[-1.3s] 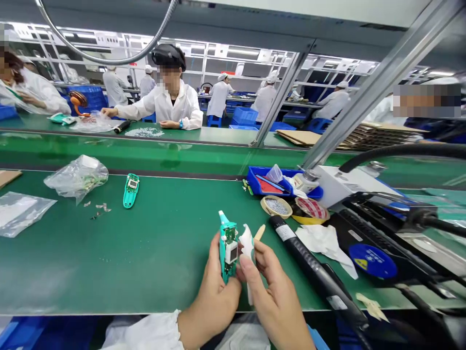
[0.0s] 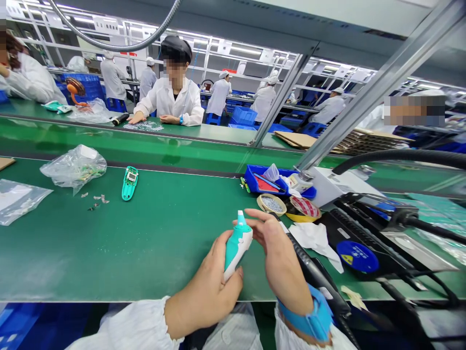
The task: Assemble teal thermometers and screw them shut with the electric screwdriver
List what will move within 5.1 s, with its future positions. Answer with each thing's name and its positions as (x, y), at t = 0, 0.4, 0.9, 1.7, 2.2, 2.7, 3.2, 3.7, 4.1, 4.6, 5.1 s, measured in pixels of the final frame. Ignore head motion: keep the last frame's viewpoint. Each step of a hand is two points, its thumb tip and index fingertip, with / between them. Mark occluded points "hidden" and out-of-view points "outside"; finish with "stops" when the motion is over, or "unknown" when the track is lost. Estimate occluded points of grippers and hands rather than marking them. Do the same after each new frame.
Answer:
teal thermometer body with circuit board: (234, 249) (226, 231) (222, 208) (207, 203) (206, 204) (207, 204) (207, 204) (207, 204) (203, 206) hidden hidden
white thermometer front cover: (241, 253) (232, 236) (226, 212) (211, 207) (210, 207) (210, 208) (210, 208) (210, 208) (207, 208) (208, 206) (203, 204)
left hand: (240, 270)/(234, 230) (228, 257)/(228, 210) (220, 227)/(226, 198) (220, 217)/(216, 205) (218, 219)/(213, 201) (218, 220)/(213, 199) (219, 220)/(214, 200) (220, 220)/(214, 200) (218, 211)/(215, 202) (214, 204)/(218, 207) (197, 187)/(212, 203)
right hand: (263, 218)/(244, 212) (247, 177)/(223, 189) (236, 164)/(222, 178) (218, 175)/(210, 178) (205, 185)/(203, 190) (205, 186)/(204, 190) (206, 186)/(204, 189) (205, 186)/(205, 187) (211, 182)/(201, 191) (207, 183)/(199, 194) (214, 176)/(204, 185)

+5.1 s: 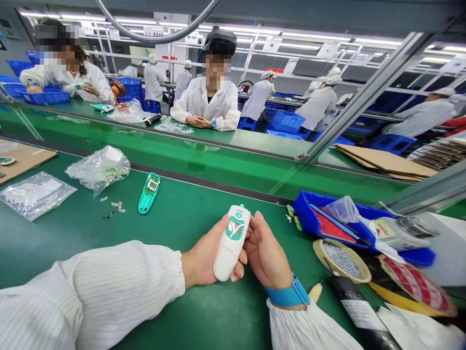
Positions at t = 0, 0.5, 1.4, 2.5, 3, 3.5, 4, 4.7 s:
teal thermometer body with circuit board: hidden hidden (220, 208) (238, 222) (234, 206) (233, 210) (220, 203) (194, 225)
white thermometer front cover: (232, 243) (231, 243) (228, 212) hidden hidden hidden (244, 213) (237, 259)
left hand: (225, 214)/(245, 245) (225, 215)/(242, 253) (237, 210)/(229, 204) (251, 259)/(242, 240) (243, 237)/(231, 223) (247, 245)/(235, 225) (242, 238)/(234, 211) (219, 212)/(217, 188)
right hand: (254, 209)/(236, 216) (254, 210)/(235, 212) (220, 232)/(232, 209) (269, 190)/(239, 195) (265, 171)/(234, 184) (259, 169)/(235, 186) (261, 174)/(252, 187) (221, 265)/(237, 248)

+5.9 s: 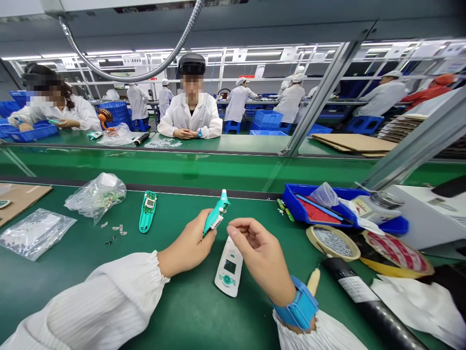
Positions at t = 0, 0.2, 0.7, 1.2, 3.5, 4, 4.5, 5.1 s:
teal thermometer body with circuit board: (215, 218) (222, 224) (226, 226) (209, 218) (44, 221) (38, 221) (37, 221) (33, 232)
left hand: (217, 230)/(223, 218) (215, 239)/(228, 219) (219, 242)/(233, 224) (218, 231)/(216, 226) (45, 235)/(43, 226) (44, 235)/(42, 228) (45, 234)/(40, 230) (63, 234)/(62, 231)
right hand: (229, 227)/(229, 229) (230, 224)/(229, 225) (233, 225)/(236, 231) (256, 218)/(262, 225) unknown

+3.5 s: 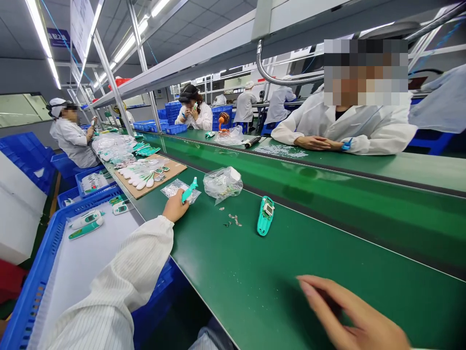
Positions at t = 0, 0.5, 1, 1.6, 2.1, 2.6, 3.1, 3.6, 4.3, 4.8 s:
teal thermometer body with circuit board: (189, 193) (186, 191) (186, 191) (198, 200) (397, 340) (224, 201) (189, 193) stops
small white plastic button: hidden hidden hidden (246, 234) outside (391, 314) (204, 211) hidden hidden hidden
left hand: (187, 202)/(187, 196) (187, 202)/(187, 197) (188, 202)/(186, 198) (214, 210)/(209, 207) (394, 340)/outside (235, 214)/(227, 212) (189, 201)/(189, 198) stops

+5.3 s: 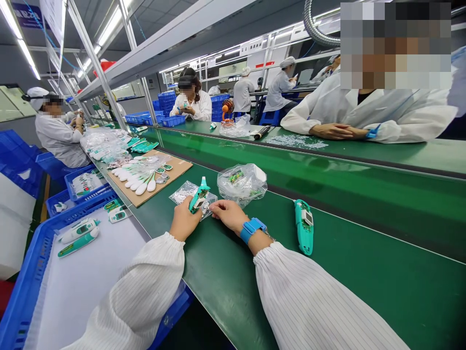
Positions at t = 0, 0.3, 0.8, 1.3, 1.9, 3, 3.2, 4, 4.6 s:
teal thermometer body with circuit board: (198, 197) (198, 197) (196, 196) (197, 197) (197, 197) (195, 194) (195, 196) outside outside
flat clear bag of small white parts: (189, 196) (188, 196) (188, 195) (186, 197) (185, 197) (183, 196) (183, 197) (218, 218) (218, 218)
right hand: (207, 206)/(209, 209) (204, 211)/(206, 210) (201, 213)/(206, 214) (203, 206)/(208, 204) (203, 204)/(208, 204) (203, 197)/(204, 198) (212, 201)/(210, 203) unknown

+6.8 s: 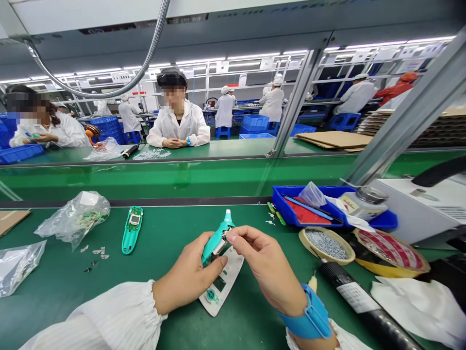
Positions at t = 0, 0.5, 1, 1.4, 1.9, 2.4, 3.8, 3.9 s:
teal thermometer body with circuit board: (218, 243) (217, 242) (199, 229) (198, 230) (203, 240) outside outside outside
small white plastic button: (226, 234) hidden hidden hidden hidden outside hidden hidden
small white plastic button: hidden hidden (223, 236) (218, 240) (218, 253) (321, 299) hidden hidden
left hand: (227, 257)/(226, 245) (225, 257)/(226, 240) (221, 236)/(211, 230) (218, 236)/(210, 233) (220, 246)/(217, 241) outside outside outside
right hand: (226, 231)/(225, 238) (226, 232)/(223, 238) (224, 234)/(225, 243) (220, 238)/(218, 234) (224, 251)/(216, 251) (323, 302)/(316, 296) outside (278, 349)/outside

